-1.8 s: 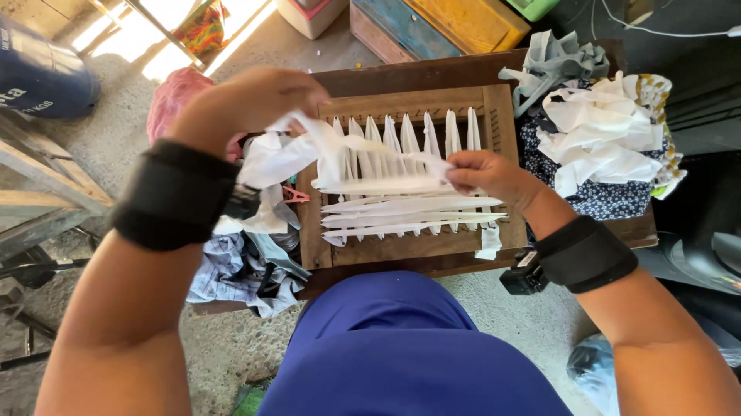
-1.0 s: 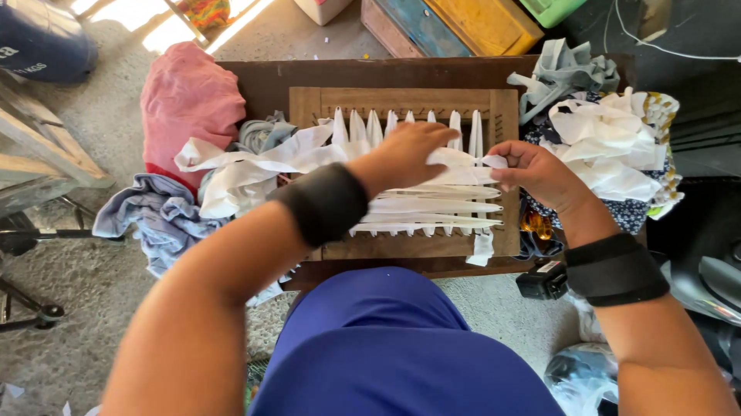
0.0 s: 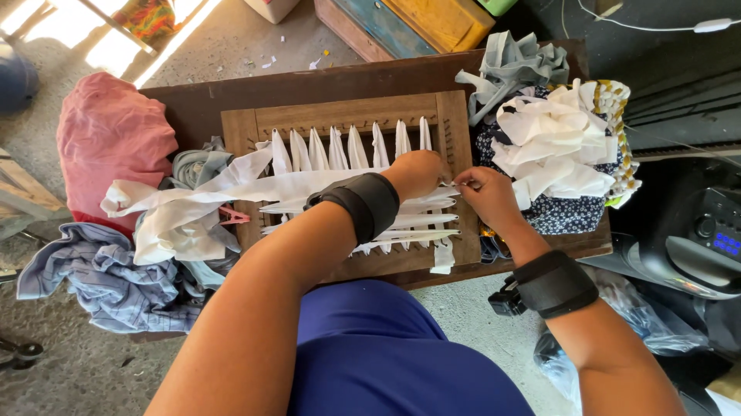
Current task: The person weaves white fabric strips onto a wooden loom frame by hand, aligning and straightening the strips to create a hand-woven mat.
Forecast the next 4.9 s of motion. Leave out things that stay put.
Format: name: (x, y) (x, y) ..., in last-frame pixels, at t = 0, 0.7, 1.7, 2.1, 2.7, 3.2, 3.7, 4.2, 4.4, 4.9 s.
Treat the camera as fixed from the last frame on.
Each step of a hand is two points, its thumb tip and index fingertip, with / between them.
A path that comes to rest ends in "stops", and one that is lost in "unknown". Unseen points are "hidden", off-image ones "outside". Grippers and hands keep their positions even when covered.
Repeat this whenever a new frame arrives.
long white fabric strip: (278, 186) (242, 190) (208, 196) (234, 183) (264, 162) (307, 155) (319, 164) (314, 173) (317, 170) (312, 161)
left hand: (434, 180)/(448, 181) (399, 185)/(397, 179) (252, 236)/(238, 231) (259, 203)/(263, 200) (254, 201)/(256, 196) (264, 200)/(259, 194) (253, 203)/(252, 199) (247, 208)/(243, 204) (245, 213)/(243, 205) (236, 183)/(234, 167)
right hand: (458, 187)/(459, 181) (459, 175)/(461, 170) (212, 170)/(214, 175) (207, 171)/(208, 172) (290, 183)/(292, 179) (367, 156)/(372, 156) (376, 170)/(379, 174) (385, 180)/(386, 172) (404, 173)/(408, 165) (451, 151)/(447, 151)

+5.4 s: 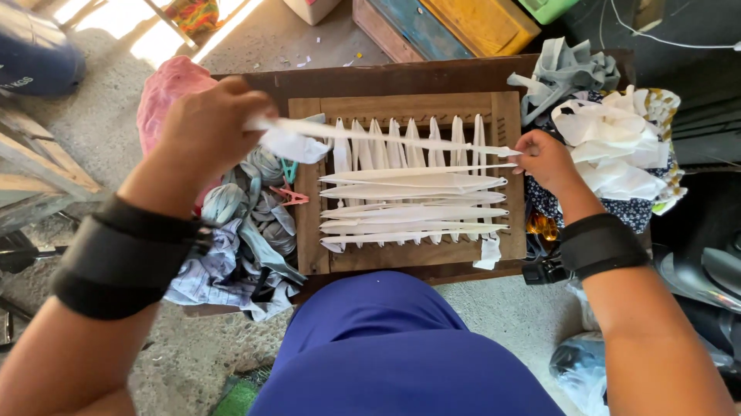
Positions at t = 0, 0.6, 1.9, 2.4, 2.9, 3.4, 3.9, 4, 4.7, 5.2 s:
long white fabric strip: (370, 136) (370, 165) (365, 141) (345, 152) (310, 172) (439, 134) (433, 158) (433, 159) (460, 130) (460, 136)
left hand: (269, 126)/(273, 118) (293, 166)/(298, 145) (300, 154)/(301, 137) (189, 134)/(168, 118) (423, 158)/(435, 135) (432, 121)/(437, 118) (404, 146)/(421, 155) (399, 150)/(420, 158) (453, 124)/(458, 118) (454, 128)/(460, 123)
right hand: (511, 156)/(517, 151) (511, 152)/(509, 147) (512, 156)/(510, 150) (515, 156)/(514, 152) (512, 166)/(512, 163) (512, 166)/(514, 162) (510, 160)/(510, 158) (510, 161)/(510, 159) (500, 166)/(510, 157) (514, 171)/(515, 167)

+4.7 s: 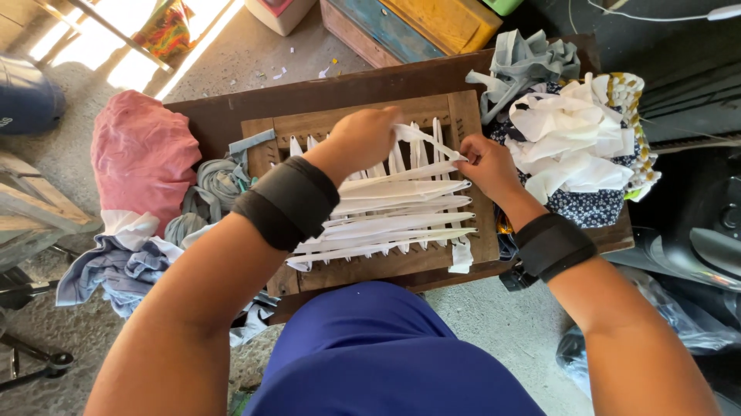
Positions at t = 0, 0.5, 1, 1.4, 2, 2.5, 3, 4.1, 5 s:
long white fabric strip: (405, 133) (406, 139) (376, 166) (356, 164) (317, 172) (268, 140) (214, 145) (235, 146) (335, 163)
left hand: (391, 131)/(397, 123) (391, 135)/(399, 128) (350, 162)/(365, 158) (322, 162)/(331, 160) (280, 191)/(266, 188) (199, 100)/(195, 76) (279, 204)/(270, 192) (266, 185)/(260, 184) (309, 169)/(312, 154)
right hand: (454, 164)/(463, 154) (470, 169)/(471, 164) (468, 169)/(471, 163) (466, 172)/(467, 168) (421, 178)/(420, 170) (376, 191)/(389, 183) (257, 180)/(259, 183) (297, 167)/(295, 161) (431, 165)/(410, 137)

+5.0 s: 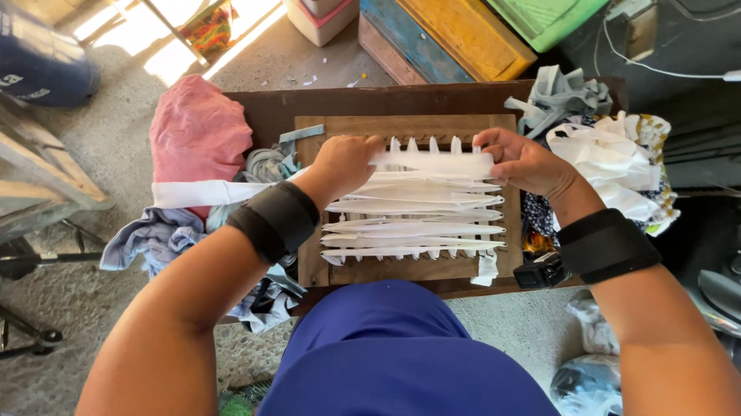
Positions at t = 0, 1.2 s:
long white fabric strip: (399, 161) (295, 177)
left hand: (371, 163)/(376, 150) (422, 167)/(447, 165)
right hand: (494, 173)/(477, 146) (500, 178)/(508, 174)

